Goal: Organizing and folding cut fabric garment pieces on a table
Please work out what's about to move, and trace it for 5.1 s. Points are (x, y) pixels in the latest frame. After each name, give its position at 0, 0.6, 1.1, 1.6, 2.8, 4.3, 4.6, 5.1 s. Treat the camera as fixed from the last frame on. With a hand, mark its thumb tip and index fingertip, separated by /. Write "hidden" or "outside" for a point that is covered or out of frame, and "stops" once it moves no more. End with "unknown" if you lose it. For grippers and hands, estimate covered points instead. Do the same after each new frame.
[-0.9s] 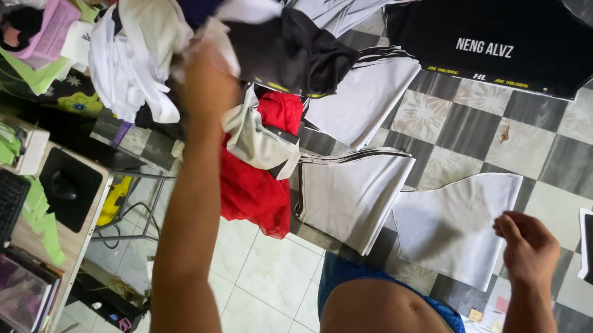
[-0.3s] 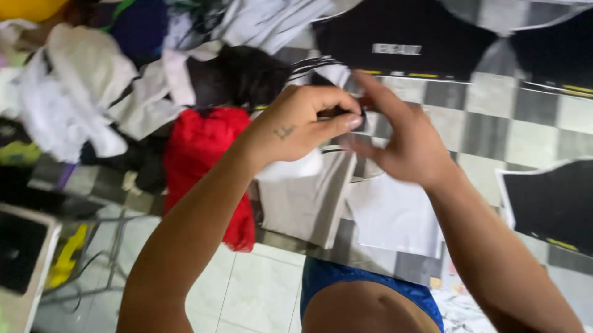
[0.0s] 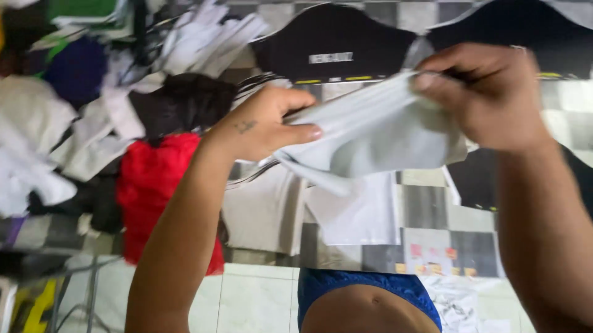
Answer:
black sleeve piece printed GOODMAN: (371, 134) (579, 155) (585, 142) (526, 166) (525, 175) stops
left hand: (319, 132)/(321, 124) (485, 126)/(475, 123) (485, 166)/(488, 156) (451, 185)/(449, 178) (436, 195)/(434, 189) (445, 202)/(445, 200) (441, 202)/(440, 201) (443, 203)/(440, 198)
right hand: (417, 82)/(423, 77) outside outside outside outside outside outside outside

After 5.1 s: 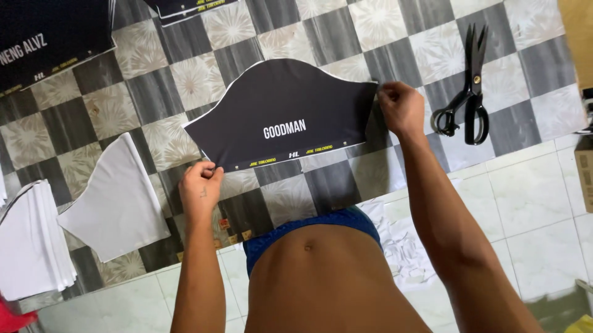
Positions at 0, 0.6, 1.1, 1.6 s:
black sleeve piece printed GOODMAN: (283, 116) (283, 113) (288, 121) (230, 130)
left hand: (220, 170)/(214, 167) (359, 140)/(360, 137) (345, 154)/(347, 149) (247, 170)/(244, 170)
right hand: (379, 95)/(383, 87) (374, 95)/(378, 92) (360, 93)/(364, 88) (240, 116)/(235, 106)

